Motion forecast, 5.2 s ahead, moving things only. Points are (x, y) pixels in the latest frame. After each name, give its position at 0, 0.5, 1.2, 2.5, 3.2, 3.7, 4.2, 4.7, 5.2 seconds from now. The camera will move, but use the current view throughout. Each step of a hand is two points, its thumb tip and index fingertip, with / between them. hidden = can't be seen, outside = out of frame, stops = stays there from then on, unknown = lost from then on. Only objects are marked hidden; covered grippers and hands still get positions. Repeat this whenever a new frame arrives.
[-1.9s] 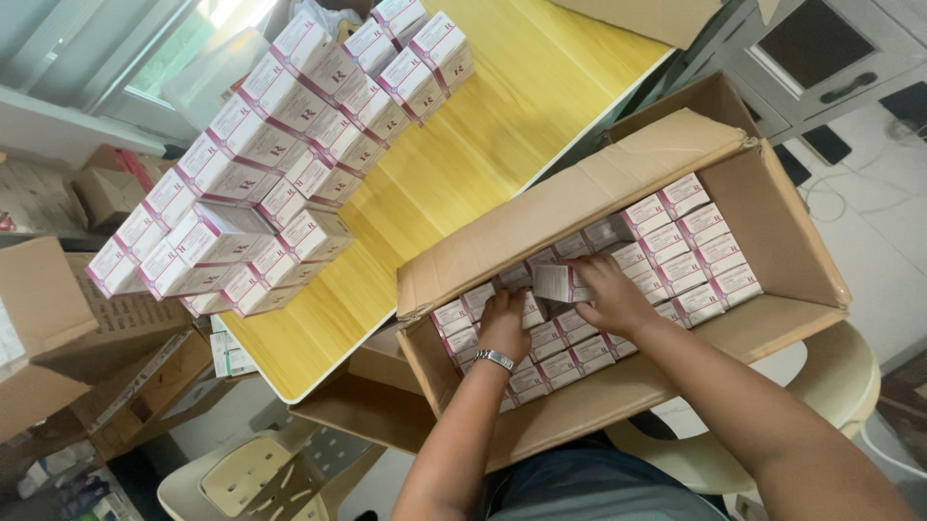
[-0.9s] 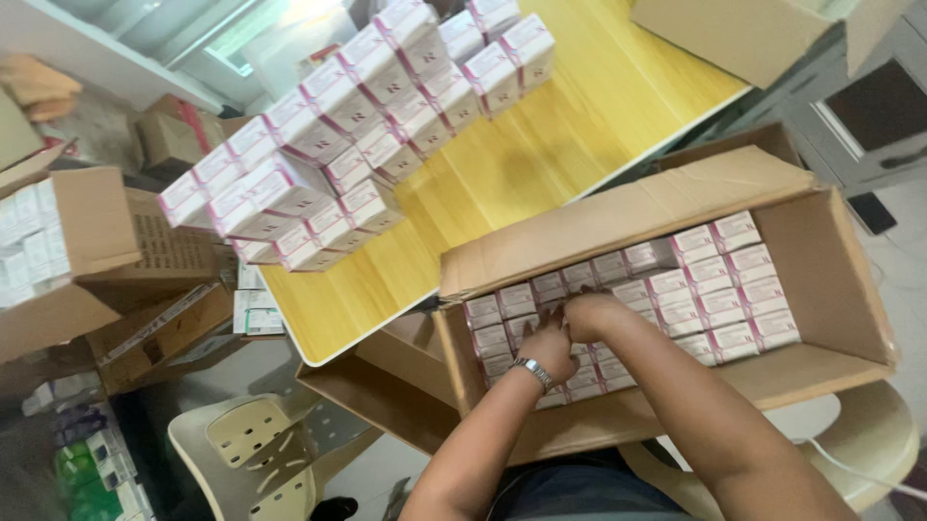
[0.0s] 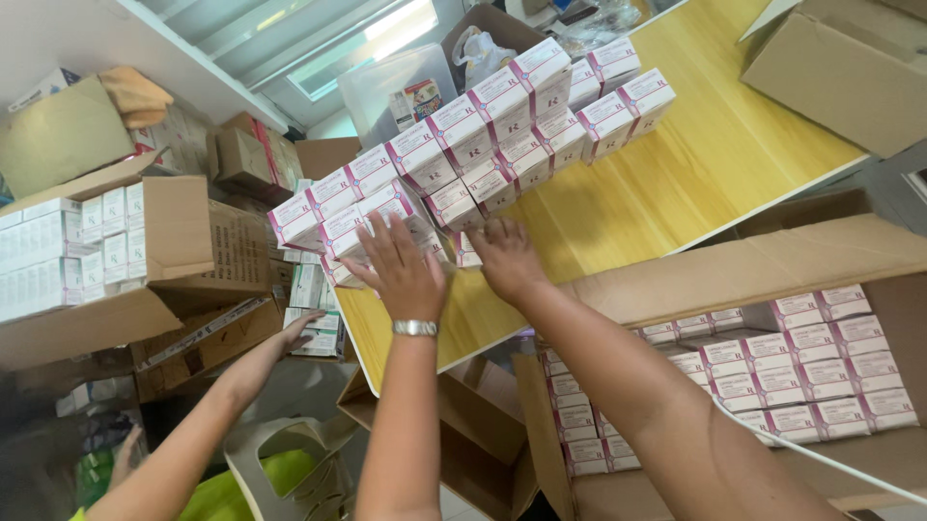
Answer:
white and pink medicine box: (471, 246) (708, 307) (779, 310) hidden hidden hidden hidden hidden hidden
white and pink medicine box: (394, 214) (455, 238) (710, 310) hidden hidden hidden hidden hidden hidden
white and pink medicine box: (420, 232) (420, 232) (420, 232) (420, 232) (462, 271) (658, 341) (699, 322) (675, 333) hidden
white and pink medicine box: (386, 249) (386, 249) (386, 249) (386, 249) (383, 261) (415, 275) (674, 335) (637, 339) hidden
left hand: (430, 255)/(393, 217) (453, 265)/(425, 229) (720, 341)/(743, 299) (401, 305)/(358, 268) (400, 302)/(385, 262) (428, 310)/(391, 287) (674, 394)/(710, 364) (641, 362)/(656, 318) (668, 366)/(665, 352)
right hand: (487, 259)/(471, 225) (743, 328)/(696, 259) (782, 325)/(767, 298) (446, 287)/(415, 245) (492, 289)/(486, 263) (677, 372)/(695, 337) (696, 354)/(688, 318) (695, 358)/(677, 319) (671, 349)/(667, 335)

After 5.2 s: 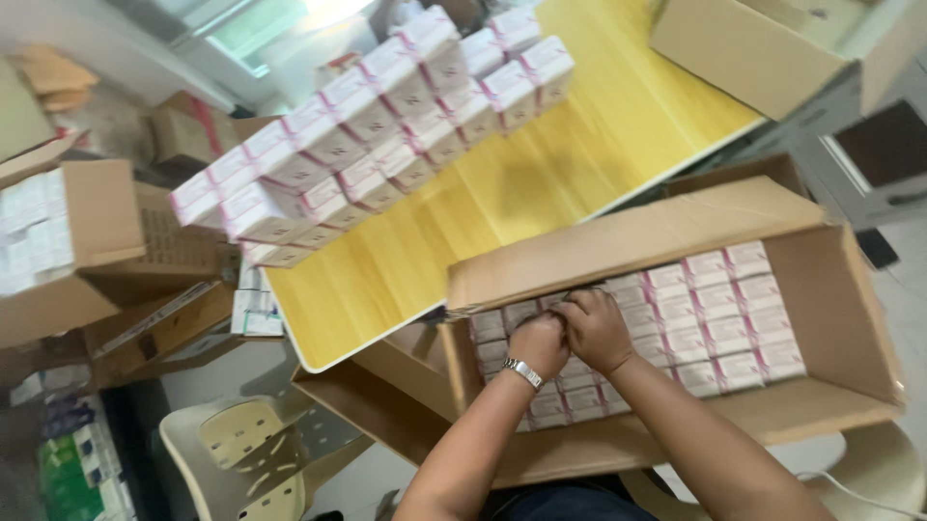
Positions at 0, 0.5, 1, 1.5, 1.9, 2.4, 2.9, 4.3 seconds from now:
white and pink medicine box: (261, 213) (261, 213) (244, 286) (485, 312) (587, 383) (571, 403) (530, 464) hidden
pair of white and pink medicine boxes: (213, 185) (213, 185) (190, 238) (286, 346) (513, 410) (519, 409) (489, 474) hidden
pair of white and pink medicine boxes: hidden hidden hidden hidden (266, 186) (266, 186) (266, 186) (478, 324)
pair of white and pink medicine boxes: hidden hidden hidden hidden hidden hidden (348, 150) (532, 261)
left hand: (567, 332)/(566, 320) (257, 293)/(168, 263) (246, 243)/(198, 203) (285, 357)/(260, 346) (526, 429)/(525, 384) (535, 431)/(527, 391) (391, 318)/(371, 299) (482, 357)/(456, 306)
right hand: (566, 315)/(559, 303) (296, 225)/(265, 196) (251, 303)/(237, 280) (506, 341)/(495, 288) (599, 407)/(588, 360) (577, 416)/(560, 389) (428, 263)/(428, 231) (565, 276)/(545, 237)

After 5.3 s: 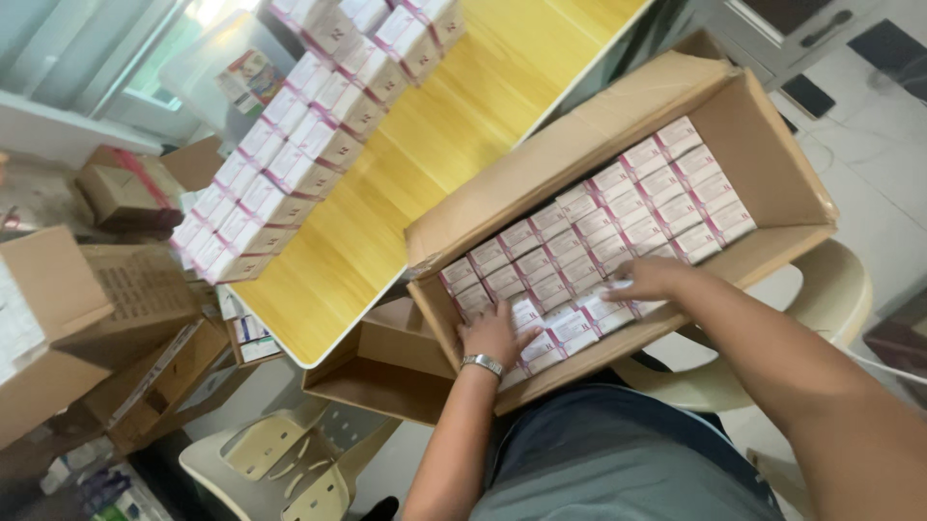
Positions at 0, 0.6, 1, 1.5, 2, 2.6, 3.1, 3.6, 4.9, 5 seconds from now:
pair of white and pink medicine boxes: (514, 321) (507, 391) hidden hidden hidden hidden hidden hidden hidden hidden
pair of white and pink medicine boxes: (620, 302) (595, 379) hidden hidden hidden hidden hidden hidden hidden hidden
white and pink medicine box: (314, 17) (314, 17) (314, 17) (360, 81) (573, 98) (644, 251) (710, 215) (761, 246) hidden hidden
pair of white and pink medicine boxes: (200, 246) (200, 246) (200, 246) (197, 275) (257, 296) (421, 262) (674, 220) (748, 240) (744, 267) (740, 266)
left hand: (542, 338)/(506, 306) (419, 296)/(392, 275) (373, 340)/(343, 332) (303, 291)/(229, 239) (296, 324)/(220, 308) (464, 314)/(392, 273) (673, 271)/(660, 200) (731, 293)/(746, 233) (707, 269)/(695, 232) (704, 280)/(693, 242)
right hand: (609, 303)/(621, 281) (515, 210)/(511, 167) (299, 140)/(246, 62) (364, 104)/(316, 65) (574, 136)/(569, 62) (642, 268)/(634, 235) (698, 232)/(699, 183) (776, 244)/(755, 212) (726, 217)/(721, 194) (714, 241)/(730, 231)

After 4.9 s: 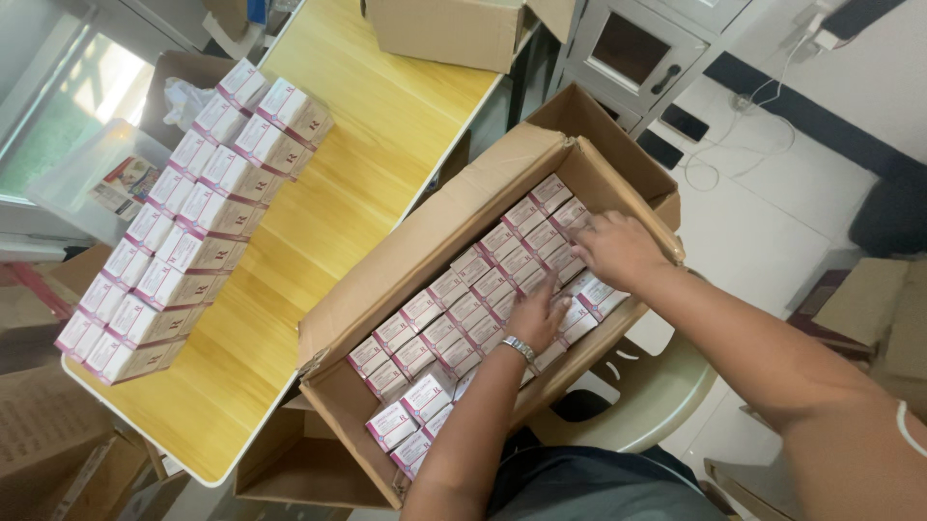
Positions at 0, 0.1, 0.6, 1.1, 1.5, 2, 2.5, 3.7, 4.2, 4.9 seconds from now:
pair of white and pink medicine boxes: (98, 349) (98, 349) (98, 349) (98, 349) (84, 396) (104, 409) (44, 514) (329, 441) (319, 428) hidden
pair of white and pink medicine boxes: (123, 311) (123, 311) (123, 311) (123, 311) (88, 360) (105, 373) (32, 407) (373, 410) (383, 378) hidden
left hand: (573, 302)/(559, 267) (573, 311)/(560, 275) (422, 327)/(411, 306) (178, 409)/(61, 397) (158, 406)/(61, 375) (167, 402)/(78, 403) (157, 509)/outside (379, 465)/(349, 402) (383, 459)/(338, 399) (169, 351)/(43, 315)
right hand: (575, 255)/(570, 232) (574, 275)/(589, 262) (455, 290)/(454, 278) (234, 373)/(178, 342) (145, 377)/(60, 368) (136, 394)/(63, 381) (125, 432)/outside (388, 454)/(351, 384) (369, 385)/(379, 328) (139, 313)/(35, 237)

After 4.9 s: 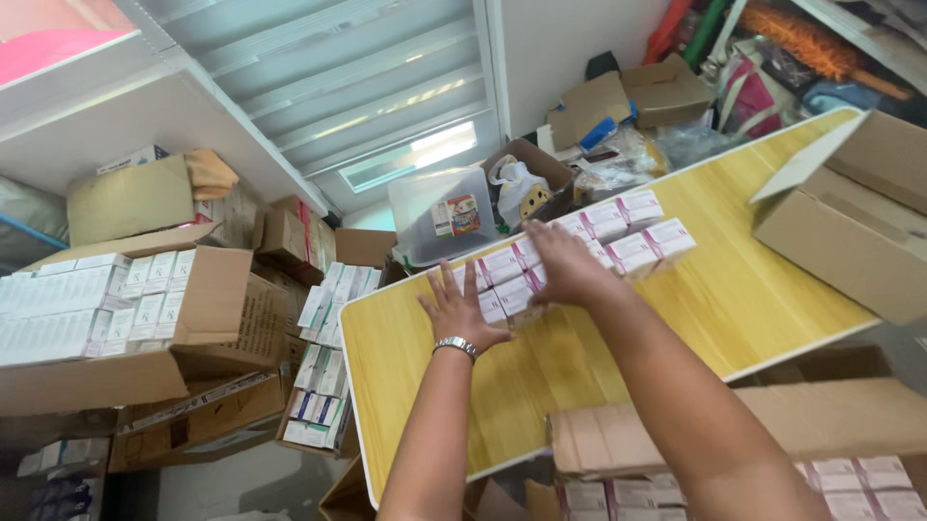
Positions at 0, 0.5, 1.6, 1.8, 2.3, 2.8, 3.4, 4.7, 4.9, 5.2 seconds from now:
pair of white and pink medicine boxes: (478, 294) (481, 296) outside outside outside outside (726, 468) hidden hidden hidden
pair of white and pink medicine boxes: (510, 282) (506, 271) outside outside outside hidden hidden hidden hidden hidden
pair of white and pink medicine boxes: (542, 265) (542, 265) (542, 265) (542, 265) (542, 265) (542, 265) (542, 265) (549, 253) (541, 267) (524, 294)
pair of white and pink medicine boxes: (579, 243) (579, 243) (579, 243) (579, 243) (579, 243) (579, 243) (579, 243) (581, 223) (582, 217) (702, 265)
left hand: (512, 342)/(467, 261) (505, 325)/(461, 269) outside/(604, 448) outside/(611, 462) outside/(773, 515) outside/(821, 515) outside/(704, 456) (570, 277)/(519, 233) (561, 296)/(512, 251) (538, 318)/(487, 273)
right hand: (535, 307)/(527, 218) (518, 313)/(475, 252) outside outside outside outside (735, 484)/(749, 436) (566, 239)/(543, 199) (577, 246)/(547, 205) (711, 319)/(702, 244)

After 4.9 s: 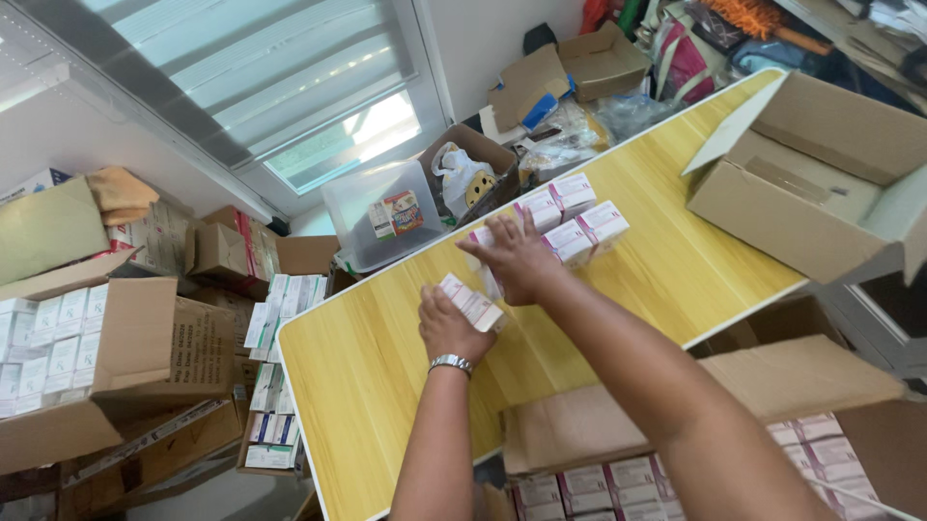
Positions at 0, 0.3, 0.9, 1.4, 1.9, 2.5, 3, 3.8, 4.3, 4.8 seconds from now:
pair of white and pink medicine boxes: (469, 302) (447, 330) (741, 474) (771, 475) (788, 490) hidden hidden hidden hidden hidden
pair of white and pink medicine boxes: (503, 249) (601, 303) (818, 442) (801, 456) (826, 473) hidden hidden hidden hidden hidden
white and pink medicine box: (569, 243) (569, 243) (569, 243) (569, 243) (569, 243) (569, 243) (527, 261) (753, 434) (712, 419) hidden
white and pink medicine box: (603, 224) (603, 224) (603, 224) (603, 224) (603, 224) (603, 224) (584, 251) (805, 410) (783, 413) hidden
left hand: (494, 331)/(436, 290) (472, 359)/(411, 320) outside/(780, 456) outside/(816, 444) outside/(821, 463) (566, 320)/(535, 260) (543, 287)/(520, 256) (744, 484)/(774, 450) (744, 451)/(746, 412) (685, 377)/(685, 348)
right hand: (501, 281)/(464, 242) (637, 376)/(618, 303) (886, 509)/(846, 446) (868, 494)/(821, 443) (868, 486)/(825, 440) (622, 286)/(590, 240) (592, 261)/(583, 232) (828, 442)/(810, 386) (804, 434)/(787, 382) (709, 406)/(698, 371)

